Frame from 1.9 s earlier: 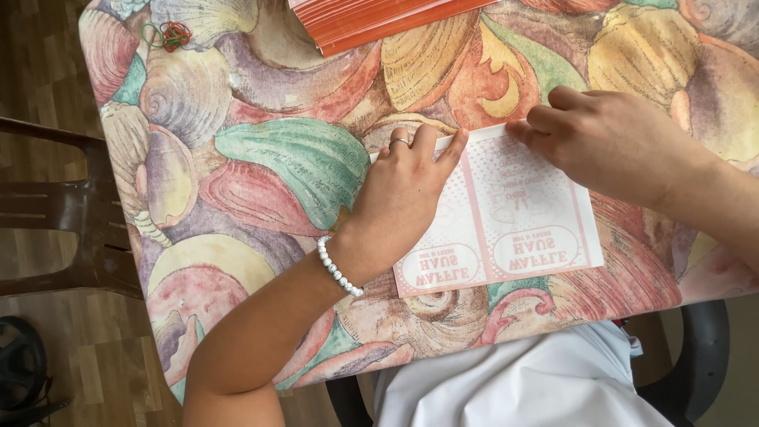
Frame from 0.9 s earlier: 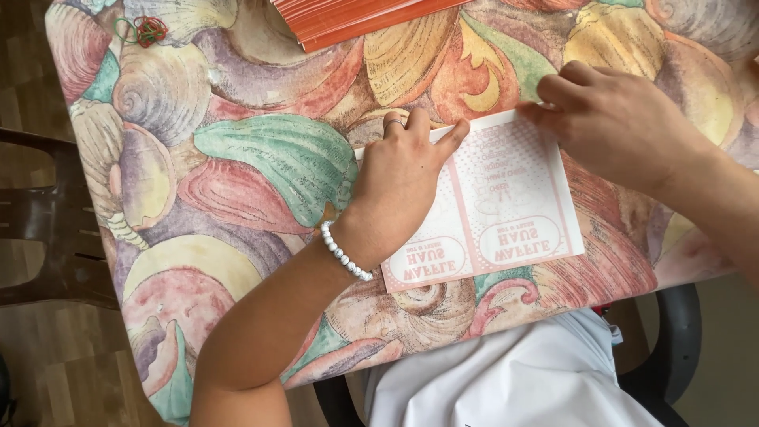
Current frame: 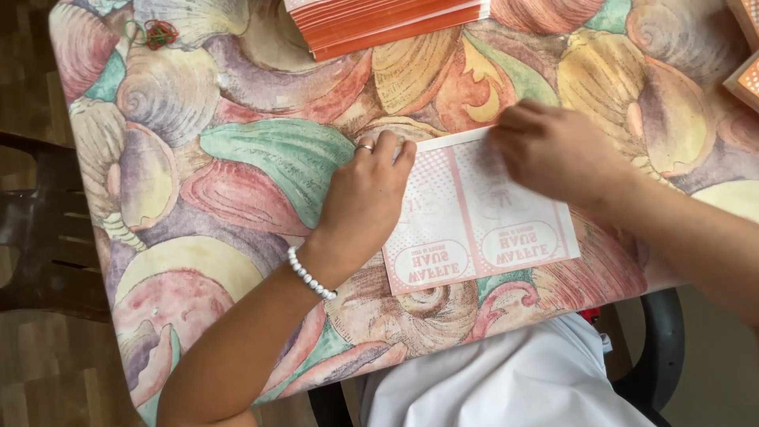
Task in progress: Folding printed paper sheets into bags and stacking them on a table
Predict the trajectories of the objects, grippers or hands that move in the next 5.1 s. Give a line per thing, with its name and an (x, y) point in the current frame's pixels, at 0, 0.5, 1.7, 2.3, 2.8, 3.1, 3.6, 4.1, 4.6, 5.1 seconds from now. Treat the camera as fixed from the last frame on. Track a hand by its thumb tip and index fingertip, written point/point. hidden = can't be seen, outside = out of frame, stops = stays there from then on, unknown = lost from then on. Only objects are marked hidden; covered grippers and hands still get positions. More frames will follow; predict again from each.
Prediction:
orange and white Waffle Haus paper sheet: (468, 211) (464, 209) (504, 89) (494, 169) (458, 205) (460, 201) stops
left hand: (382, 169)/(404, 147) (456, 174)/(432, 129) (440, 106)/(435, 92) (454, 193)/(441, 163) (394, 192)/(372, 147) (398, 192)/(370, 136) (398, 192)/(371, 130) (398, 192)/(370, 138) (403, 188)/(373, 140) (408, 188)/(372, 139)
right hand: (504, 137)/(496, 150) (546, 130)/(531, 132) outside (411, 70)/(416, 76) (383, 127)/(376, 117) (388, 129)/(379, 120) (387, 129)/(384, 126) (403, 136)/(404, 138) (402, 143)/(413, 145) (400, 141)/(407, 141)

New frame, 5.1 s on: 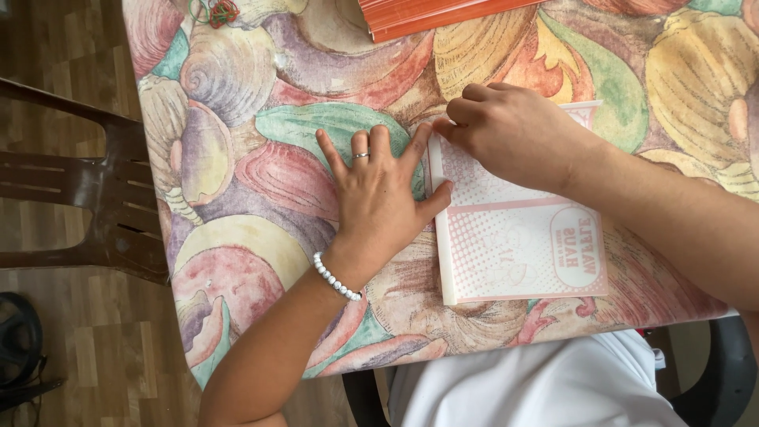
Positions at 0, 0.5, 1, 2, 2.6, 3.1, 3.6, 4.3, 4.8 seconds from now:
orange and white Waffle Haus paper sheet: (517, 205) (515, 207) (517, 208) (519, 206) (519, 209) (517, 209) (527, 201) (547, 107) (549, 106)
left hand: (459, 184)/(424, 129) (450, 181)/(454, 121) (464, 166)/(458, 122) (460, 168)/(469, 116) (466, 166)/(488, 116) (471, 169)/(492, 118) (474, 155)/(465, 106) (460, 123)/(439, 76) (477, 149)/(484, 128)
right hand: (454, 133)/(460, 133) (495, 124)/(471, 123) (573, 113)/(541, 118) (571, 129)/(532, 115) (572, 129)/(544, 120) (577, 133)/(540, 121) (587, 102)/(571, 87) (598, 104)/(609, 25) (622, 100)/(600, 57)

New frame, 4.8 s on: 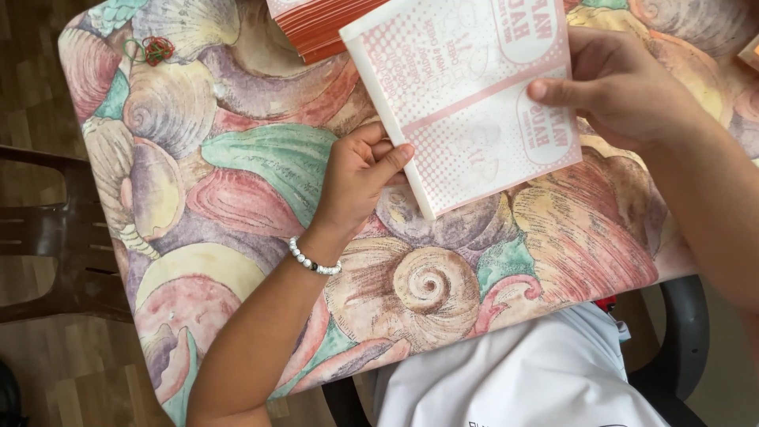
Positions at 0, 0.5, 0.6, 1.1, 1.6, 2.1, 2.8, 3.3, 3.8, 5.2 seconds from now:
orange and white Waffle Haus paper sheet: (472, 104) (481, 110) (490, 118) (482, 152) (482, 165) (500, 159) (498, 161) (472, 170) (454, 195) (494, 159)
left hand: (414, 152)/(418, 131) (405, 148)/(417, 133) (398, 141)/(410, 127) (387, 134)/(386, 107) (455, 139)/(434, 69) (430, 150)/(414, 132) (428, 154)/(421, 124) (407, 148)/(409, 137) (409, 161)/(408, 159) (415, 135)/(412, 139)
right hand: (533, 92)/(511, 55) (532, 103)/(522, 69) (537, 105)/(534, 79) (573, 119)/(528, 102) (471, 152)/(467, 47) (505, 148)/(506, 74) (501, 151)/(510, 85) (526, 166)/(571, 110) (501, 239)/(511, 189) (467, 109)/(498, 17)

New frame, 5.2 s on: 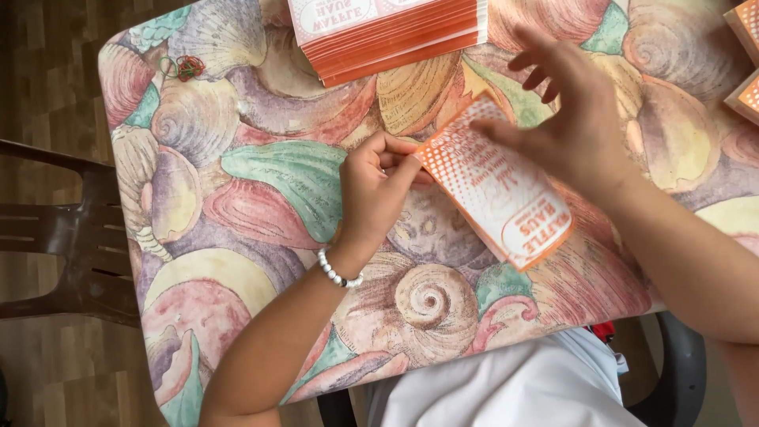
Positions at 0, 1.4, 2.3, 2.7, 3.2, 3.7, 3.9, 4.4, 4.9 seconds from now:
orange and white Waffle Haus paper sheet: (495, 181) (513, 162) (520, 163) (504, 165) (517, 162) (518, 161) (516, 160) (520, 167) (528, 169)
left hand: (423, 156)/(420, 159) (462, 191)/(464, 141) (461, 199)/(472, 136) (449, 202)/(468, 138) (458, 197)/(470, 137) (460, 195)/(467, 136) (465, 198)/(474, 135) (464, 197)/(470, 139) (476, 137)/(471, 131)
right hand: (471, 135)/(502, 57) (508, 211)/(504, 206) (535, 188)/(524, 165) (506, 151)/(500, 139) (553, 194)/(545, 167) (566, 213)/(552, 205) (523, 174)/(508, 140) (592, 136)/(579, 135) (602, 134)/(593, 118)

